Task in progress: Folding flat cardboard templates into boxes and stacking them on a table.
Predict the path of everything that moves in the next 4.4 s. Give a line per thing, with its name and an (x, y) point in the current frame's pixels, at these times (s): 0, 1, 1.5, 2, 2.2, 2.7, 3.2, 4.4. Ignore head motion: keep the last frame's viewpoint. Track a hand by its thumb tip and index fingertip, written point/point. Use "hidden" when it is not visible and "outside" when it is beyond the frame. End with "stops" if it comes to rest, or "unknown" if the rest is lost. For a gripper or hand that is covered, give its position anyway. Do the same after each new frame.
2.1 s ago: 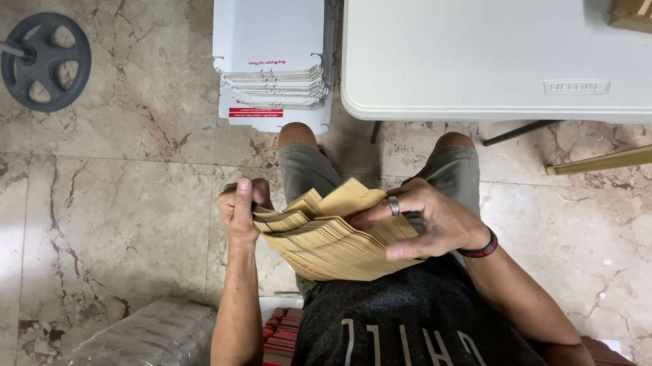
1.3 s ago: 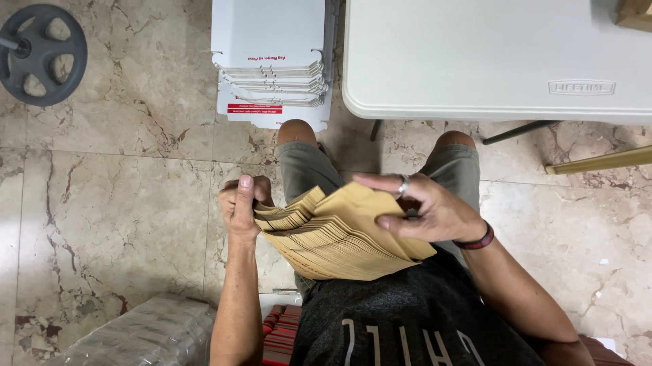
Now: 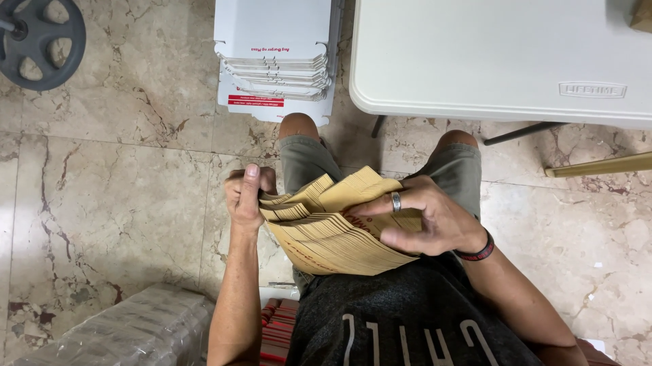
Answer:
right hand: (380, 240)/(357, 216) (372, 263)/(349, 208) (372, 244)/(352, 204) (378, 216)/(358, 188) (376, 221)/(351, 198) (372, 246)/(354, 201) (362, 259)/(345, 192) (365, 263)/(338, 200)

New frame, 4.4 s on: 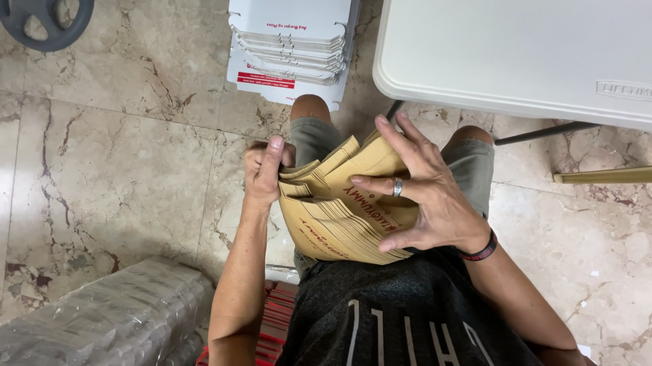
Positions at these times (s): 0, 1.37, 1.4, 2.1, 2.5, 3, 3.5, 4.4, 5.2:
right hand: (379, 250)/(356, 183) (366, 240)/(350, 187) (365, 240)/(349, 187) (368, 256)/(348, 189) (363, 240)/(348, 190) (359, 204)/(353, 173) (354, 252)/(345, 180) (360, 234)/(346, 179) (351, 245)/(344, 179)

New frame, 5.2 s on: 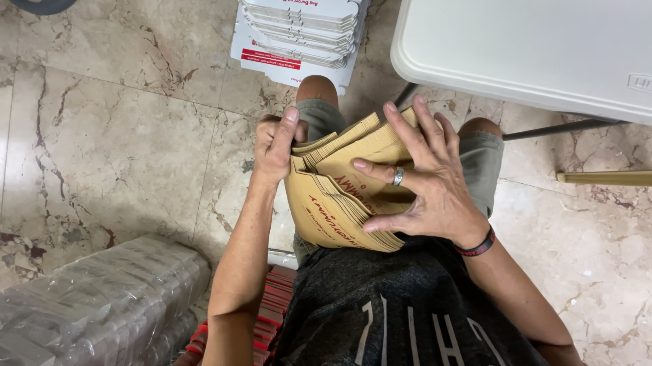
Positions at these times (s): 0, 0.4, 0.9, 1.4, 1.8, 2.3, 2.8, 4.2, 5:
left hand: (293, 113)/(284, 155) (293, 117)/(290, 157) (293, 119)/(293, 157) (293, 111)/(286, 152) (294, 113)/(292, 153) (287, 121)/(287, 159) (291, 118)/(293, 157) (291, 121)/(292, 160) (314, 146)/(301, 159)
right hand: (360, 232)/(358, 162) (365, 230)/(358, 164) (367, 190)/(367, 154) (357, 235)/(349, 169) (359, 226)/(348, 172) (354, 231)/(342, 178) (364, 193)/(339, 180) (352, 195)/(348, 161) (366, 191)/(426, 117)

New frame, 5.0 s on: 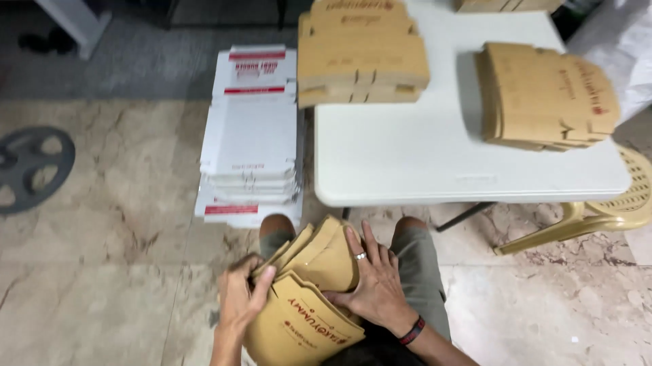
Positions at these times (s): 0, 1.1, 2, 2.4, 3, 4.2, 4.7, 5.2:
stack of brown Takoyummy box templates: (308, 297) (322, 253) (377, 148) (380, 143) stops
bundle of brown Takoyummy box templates: (548, 94) (548, 94) (548, 94) (550, 93) (536, 99) (590, 78) (329, 206) (250, 288)
left hand: (271, 266)/(262, 281) (319, 261)/(293, 216) (478, 123)/(483, 107) (527, 69)/(492, 78) (525, 95)/(502, 83) (574, 88)/(525, 125) (298, 228)/(295, 215) (227, 320)/(229, 307)
right hand: (323, 296)/(349, 226) (369, 272)/(368, 245) (395, 184)/(383, 188) (506, 208)/(496, 222) (575, 100)/(604, 105) (613, 111)/(607, 146) (406, 209)/(404, 192) (291, 268)/(313, 276)

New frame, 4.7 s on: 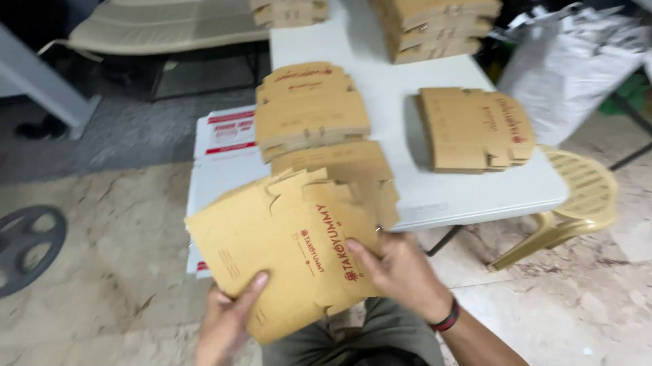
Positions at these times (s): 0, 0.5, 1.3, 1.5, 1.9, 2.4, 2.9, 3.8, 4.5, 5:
bundle of brown Takoyummy box templates: (287, 252) (229, 343) (242, 340) (247, 341) (249, 344) (252, 350) (252, 348) (253, 333) (257, 335) (252, 341)
left hand: (263, 277)/(263, 264) outside outside/(203, 339) outside/(205, 342) outside/(205, 344) outside/(200, 346) outside/(204, 345) (223, 363)/(217, 333) outside/(217, 339) outside/(201, 338)
right hand: (348, 246)/(349, 231) (263, 316)/(286, 321) (259, 339)/(241, 324) (272, 337)/(255, 323) (280, 309)/(264, 278) (270, 344)/(269, 341) (267, 338)/(273, 336) (265, 328)/(266, 324) (274, 309)/(257, 262) (272, 329)/(280, 324)

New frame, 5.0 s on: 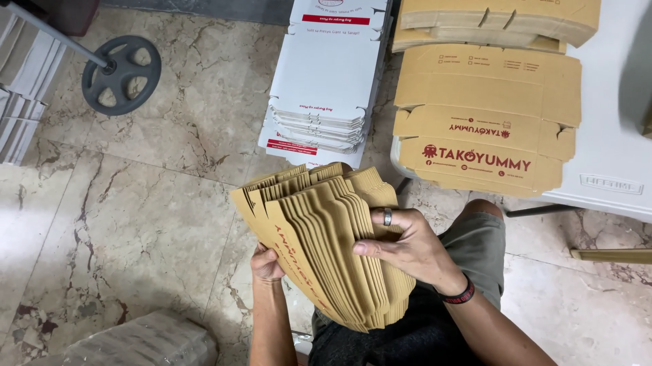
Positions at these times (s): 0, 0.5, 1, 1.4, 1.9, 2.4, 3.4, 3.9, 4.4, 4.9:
stack of brown Takoyummy box templates: (487, 117) (487, 117) (487, 117) (487, 117) (487, 117) (487, 117) (487, 117) (466, 133) (484, 147) (566, 72)
bundle of brown Takoyummy box templates: (326, 244) (326, 240) (327, 238) (328, 236) (331, 253) (499, 106) hidden hidden hidden hidden
small bunch of brown Takoyummy box templates: hidden hidden hidden hidden hidden (287, 204) outside stops
left hand: (283, 251)/(275, 219) (286, 251)/(278, 219) (284, 254)/(275, 220) (285, 255)/(277, 221) (291, 254)/(323, 234) (355, 186)/(308, 188) outside (429, 87)/(402, 74) (439, 104)/(417, 70) (462, 81)/(449, 12)
right hand: (360, 251)/(369, 248) (363, 236)/(354, 186) (364, 257)/(359, 215) (366, 246)/(361, 200) (354, 268)/(367, 282) (521, 177)/(500, 153) outside (545, 112)/(575, 102) (582, 99)/(585, 100) outside

